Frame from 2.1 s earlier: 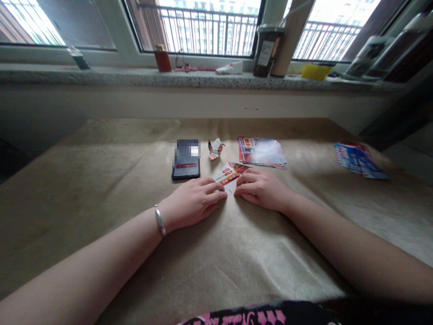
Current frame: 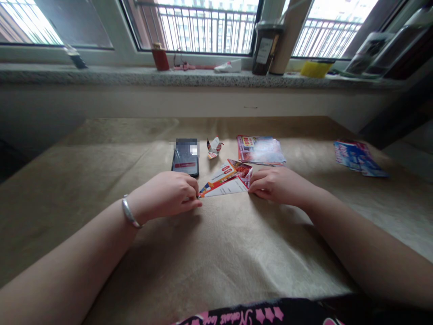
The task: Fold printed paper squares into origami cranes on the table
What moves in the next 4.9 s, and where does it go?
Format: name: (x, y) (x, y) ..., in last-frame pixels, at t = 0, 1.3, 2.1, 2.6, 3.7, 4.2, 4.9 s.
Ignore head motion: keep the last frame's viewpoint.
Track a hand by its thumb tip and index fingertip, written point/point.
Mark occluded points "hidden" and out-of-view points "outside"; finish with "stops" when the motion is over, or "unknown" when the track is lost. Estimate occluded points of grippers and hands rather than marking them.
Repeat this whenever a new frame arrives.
printed paper square: (228, 180) (229, 178) (229, 181) (235, 188) (242, 206) (246, 217) (246, 223)
left hand: (200, 203)/(193, 206) (217, 206)/(216, 208) (219, 216)/(229, 186) (228, 231)/(238, 197) (250, 261)/(246, 211) (249, 264)/(249, 217) (246, 260)/(247, 227)
right hand: (254, 190)/(252, 196) (246, 180)/(245, 173) (246, 181)/(237, 172) (246, 195)/(238, 173) (241, 219)/(244, 181) (259, 212)/(258, 195) (273, 225)/(257, 216)

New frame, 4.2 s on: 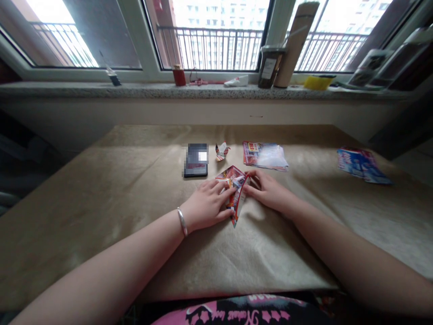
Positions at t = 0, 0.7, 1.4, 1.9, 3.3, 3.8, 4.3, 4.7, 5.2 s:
left hand: (235, 212)/(237, 190) (233, 210)/(236, 195) (213, 196)/(213, 195) (205, 195)/(204, 197) (207, 196)/(207, 196) (215, 187)/(209, 184) (207, 187)/(207, 186) (201, 189)/(206, 188) (210, 190)/(217, 179)
right hand: (243, 186)/(244, 179) (252, 196)/(243, 191) (253, 197)/(242, 192) (260, 200)/(246, 196) (262, 196)/(260, 199) (249, 190)/(256, 191) (251, 193)/(255, 191) (253, 192)/(258, 193) (252, 195)/(251, 195)

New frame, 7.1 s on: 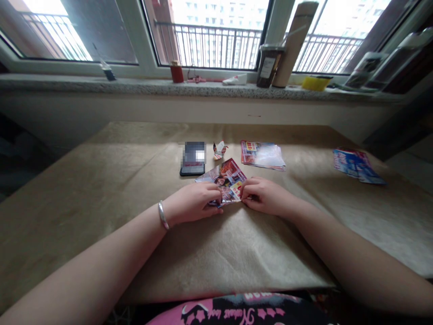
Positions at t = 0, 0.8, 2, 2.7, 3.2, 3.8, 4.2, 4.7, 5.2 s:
left hand: (222, 212)/(220, 206) (219, 192)/(217, 194) (215, 189)/(212, 191) (214, 188)/(210, 190) (214, 188)/(209, 190) (215, 190)/(213, 191) (217, 192)/(218, 193) (221, 196)/(222, 193) (221, 199)/(223, 191)
right hand: (245, 200)/(244, 203) (243, 196)/(240, 198) (242, 192)/(232, 192) (240, 192)/(232, 193) (240, 193)/(230, 192) (241, 193)/(228, 192) (240, 193)/(228, 192) (241, 192)/(236, 192) (242, 191)/(237, 193)

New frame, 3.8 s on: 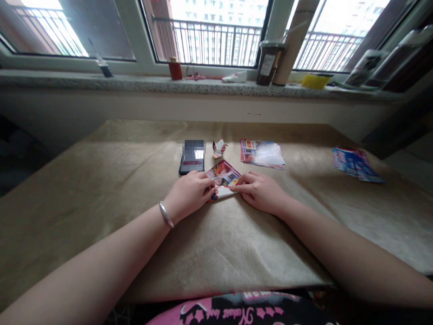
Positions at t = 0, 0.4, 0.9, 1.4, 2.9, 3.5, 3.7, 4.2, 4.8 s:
left hand: (215, 188)/(213, 190) (217, 190)/(218, 191) (222, 194)/(222, 192) (221, 197)/(223, 190) (224, 206)/(229, 196) (221, 207)/(230, 198) (221, 209)/(231, 199) (221, 207)/(229, 200) (222, 205)/(228, 201)
right hand: (241, 191)/(228, 190) (241, 191)/(228, 190) (241, 190)/(236, 190) (242, 190)/(237, 192) (240, 194)/(237, 194) (238, 198)/(234, 197) (239, 197)/(233, 198) (236, 196)/(232, 198) (242, 193)/(239, 197)

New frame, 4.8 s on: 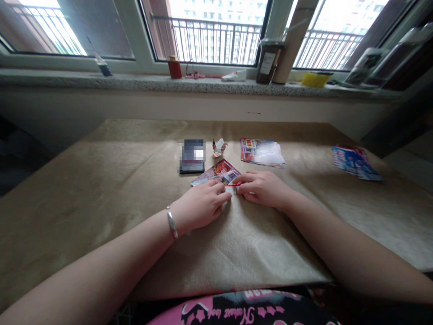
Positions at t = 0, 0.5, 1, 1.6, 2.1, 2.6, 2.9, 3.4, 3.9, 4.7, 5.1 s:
right hand: (243, 192)/(240, 196) (247, 191)/(243, 195) (253, 189)/(248, 193) (259, 187)/(256, 191) (264, 185)/(259, 190) (264, 185)/(260, 189) (254, 185)/(256, 182) (253, 183)/(254, 179) (259, 182)/(256, 179) (242, 192)/(236, 196) (242, 191)/(236, 197)

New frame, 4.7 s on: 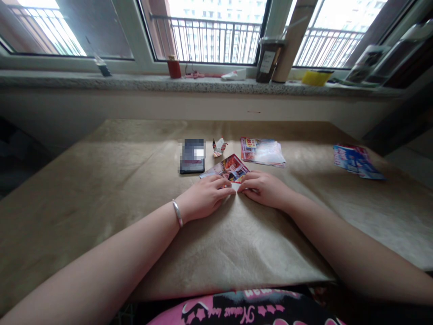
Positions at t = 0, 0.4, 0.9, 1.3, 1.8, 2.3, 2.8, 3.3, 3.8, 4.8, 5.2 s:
printed paper square: (230, 173) (230, 173) (230, 174) (230, 175) (231, 175) (232, 176) (232, 176) (232, 175) (233, 176) (237, 176) (239, 179)
left hand: (225, 196)/(237, 193) (227, 197)/(236, 193) (227, 196)/(232, 194) (224, 195)/(226, 196) (219, 196)/(222, 198) (214, 198)/(217, 200) (217, 197)/(223, 198) (215, 195)/(218, 198) (219, 195)/(227, 194) (221, 196)/(231, 193) (221, 194)/(232, 195)
right hand: (244, 191)/(238, 195) (244, 189)/(238, 195) (245, 190)/(238, 195) (245, 190)/(239, 195) (246, 190)/(240, 195) (246, 191)/(239, 194) (248, 192)/(237, 195) (256, 187)/(249, 194) (269, 183)/(261, 190) (258, 176)/(250, 171) (254, 174)/(246, 165)

